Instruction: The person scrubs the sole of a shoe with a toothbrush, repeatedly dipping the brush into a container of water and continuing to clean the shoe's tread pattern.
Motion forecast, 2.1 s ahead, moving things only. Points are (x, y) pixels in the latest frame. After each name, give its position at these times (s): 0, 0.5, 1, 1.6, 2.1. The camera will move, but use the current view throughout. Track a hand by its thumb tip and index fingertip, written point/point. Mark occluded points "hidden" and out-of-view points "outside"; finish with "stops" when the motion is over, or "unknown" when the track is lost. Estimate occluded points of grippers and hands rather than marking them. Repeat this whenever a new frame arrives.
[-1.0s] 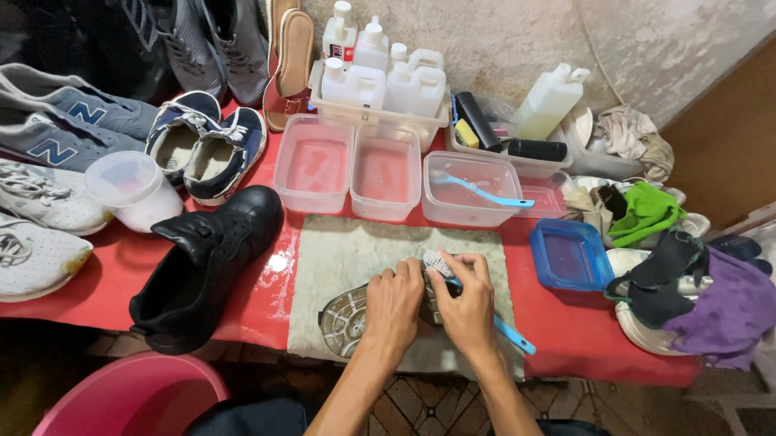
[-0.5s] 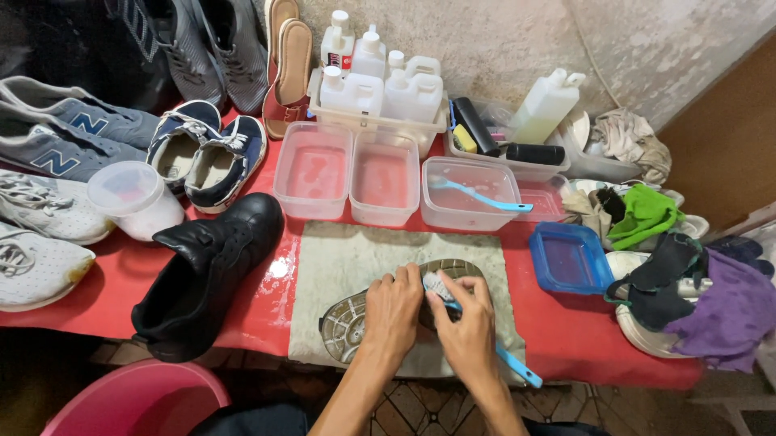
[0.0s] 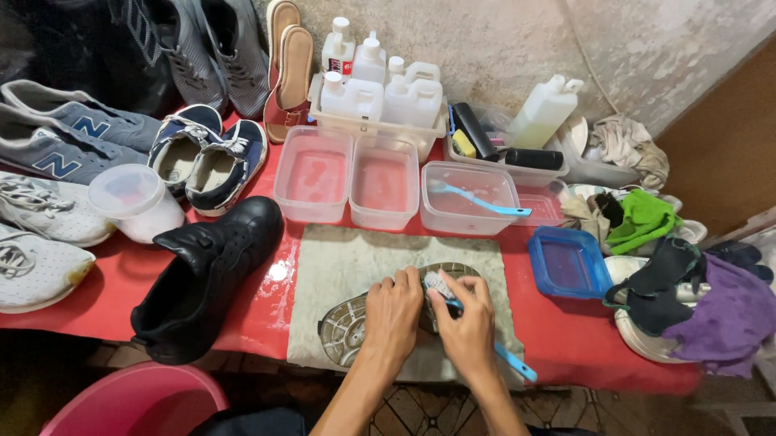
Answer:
blue toothbrush: (483, 331) (480, 309) (503, 335) (487, 308) (490, 317)
left hand: (399, 313)/(410, 282) (397, 311)/(412, 283) (425, 341)/(409, 280) (417, 340)/(409, 287) (395, 308)/(409, 284)
right hand: (432, 288)/(442, 265) (430, 273)/(441, 252) (448, 308)/(455, 280) (433, 285)/(438, 263) (438, 288)/(447, 262)

